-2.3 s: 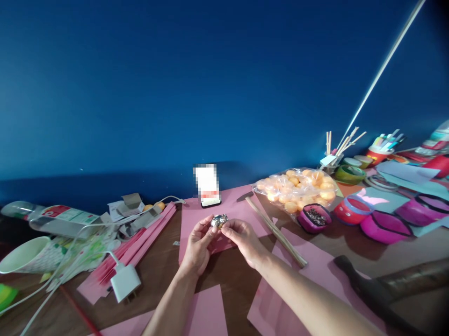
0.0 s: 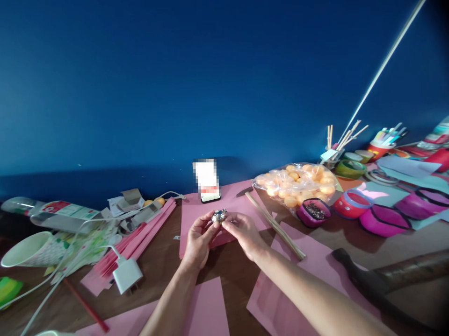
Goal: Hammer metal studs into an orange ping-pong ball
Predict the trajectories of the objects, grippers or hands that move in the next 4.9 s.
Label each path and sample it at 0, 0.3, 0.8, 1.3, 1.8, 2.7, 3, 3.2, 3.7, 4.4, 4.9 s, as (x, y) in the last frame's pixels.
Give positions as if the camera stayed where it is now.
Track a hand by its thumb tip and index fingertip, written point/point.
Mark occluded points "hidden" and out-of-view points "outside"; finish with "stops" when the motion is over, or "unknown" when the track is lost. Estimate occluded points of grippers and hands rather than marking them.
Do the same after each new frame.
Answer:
small hammer with pale wooden handle: (273, 223) (273, 223) (273, 223) (273, 223) (273, 223) (273, 223) (273, 223) (273, 223) (265, 217) (244, 244) (245, 242)
right hand: (225, 223)/(227, 224) (227, 221)/(228, 221) (227, 219)/(223, 214) (225, 224)/(223, 212) (228, 222)/(226, 212) (225, 222)/(224, 207) (187, 278)/(169, 262) outside (275, 225)/(268, 215) (267, 267)/(252, 241) (270, 269)/(254, 244)

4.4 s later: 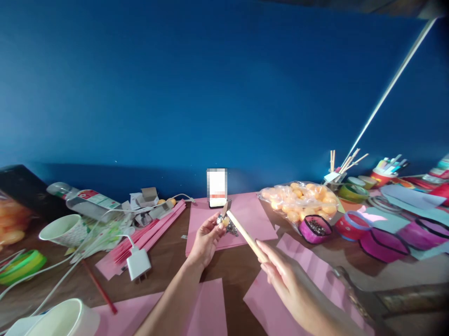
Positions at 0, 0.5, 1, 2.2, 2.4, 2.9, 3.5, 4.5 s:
left hand: (222, 226)/(219, 214) (221, 225)/(219, 214) (221, 225)/(217, 213) (219, 226)/(216, 213) (219, 225)/(216, 213) (215, 222)/(218, 214) stops

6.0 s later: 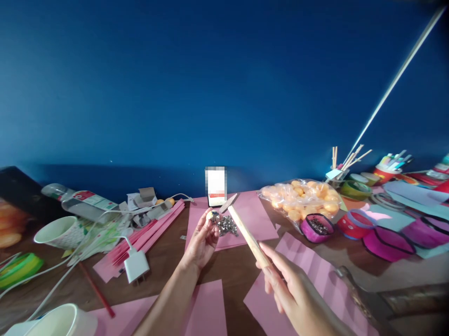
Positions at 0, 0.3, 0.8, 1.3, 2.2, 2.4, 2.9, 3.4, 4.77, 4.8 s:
orange ping-pong ball with metal studs: (213, 217) (216, 216) (212, 218) (212, 217) (216, 216) (216, 217) (219, 219) stops
left hand: (210, 221)/(211, 212) (215, 224)/(216, 215) (212, 222)/(214, 220) (207, 218)/(216, 221) (216, 225)/(214, 212) (217, 226)/(212, 208) (214, 223)/(212, 209) (216, 225)/(214, 211) (226, 229)/(218, 215) (226, 229)/(218, 215)

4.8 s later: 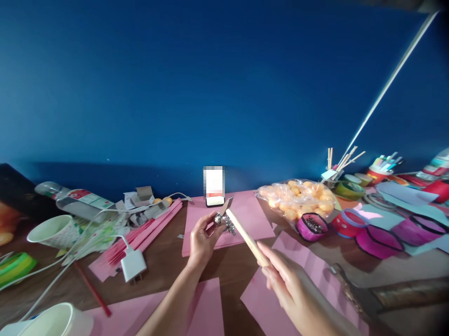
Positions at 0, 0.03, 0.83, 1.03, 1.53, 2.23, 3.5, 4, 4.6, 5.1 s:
orange ping-pong ball with metal studs: (220, 219) (220, 219) (219, 220) (218, 218) (217, 218) (213, 217) (204, 217) stops
small hammer with pale wooden handle: (250, 243) (250, 241) (248, 245) (249, 244) (254, 240) (278, 239) (283, 245) stops
left hand: (224, 227)/(216, 213) (224, 227)/(216, 213) (224, 226)/(217, 213) (222, 225)/(215, 213) (218, 222)/(214, 212) (212, 218)/(210, 212) (200, 217)/(198, 209) (199, 217)/(199, 209) (200, 216)/(201, 210) (199, 215)/(204, 213)
right hand: (270, 267)/(257, 245) (270, 267)/(257, 245) (271, 272)/(257, 247) (273, 270)/(256, 246) (270, 264)/(259, 244) (288, 254)/(272, 230) unknown

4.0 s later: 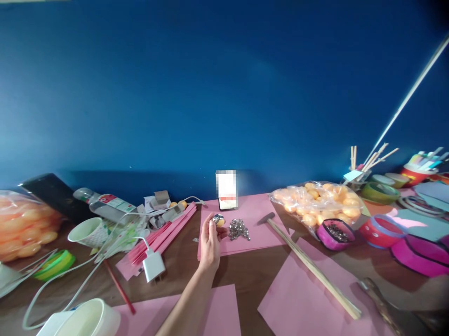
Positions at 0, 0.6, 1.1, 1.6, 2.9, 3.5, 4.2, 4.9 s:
orange ping-pong ball with metal studs: (218, 221) (218, 220) (218, 220) (222, 217) (235, 221) (234, 221) (232, 224) (232, 225)
left hand: (213, 221)/(213, 213) (214, 220)/(215, 214) (213, 220)/(218, 217) (218, 220)/(216, 210) (231, 226)/(232, 220) (229, 225)/(230, 220) (230, 225)/(232, 218) (231, 225)/(232, 216)

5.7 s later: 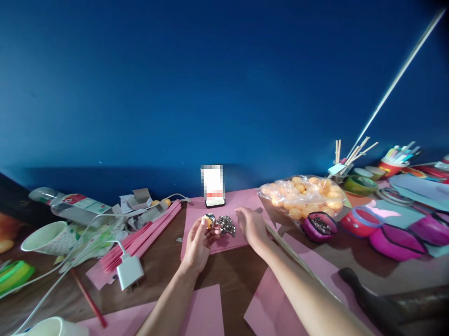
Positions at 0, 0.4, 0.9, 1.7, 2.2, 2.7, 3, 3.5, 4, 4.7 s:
left hand: (206, 221)/(210, 221) (203, 220)/(208, 220) (202, 218)/(207, 219) (202, 218)/(208, 219) (202, 218)/(208, 219) (202, 219)/(207, 218) (202, 219)/(207, 219) (212, 224)/(208, 210) stops
right hand: (239, 212)/(234, 211) (235, 220)/(230, 219) (236, 231)/(237, 229) (233, 234)/(231, 233) (230, 223)/(229, 223) (226, 235)/(226, 234) (228, 230)/(227, 231) (231, 216)/(229, 216) (224, 221)/(223, 221) (222, 223)/(222, 224)

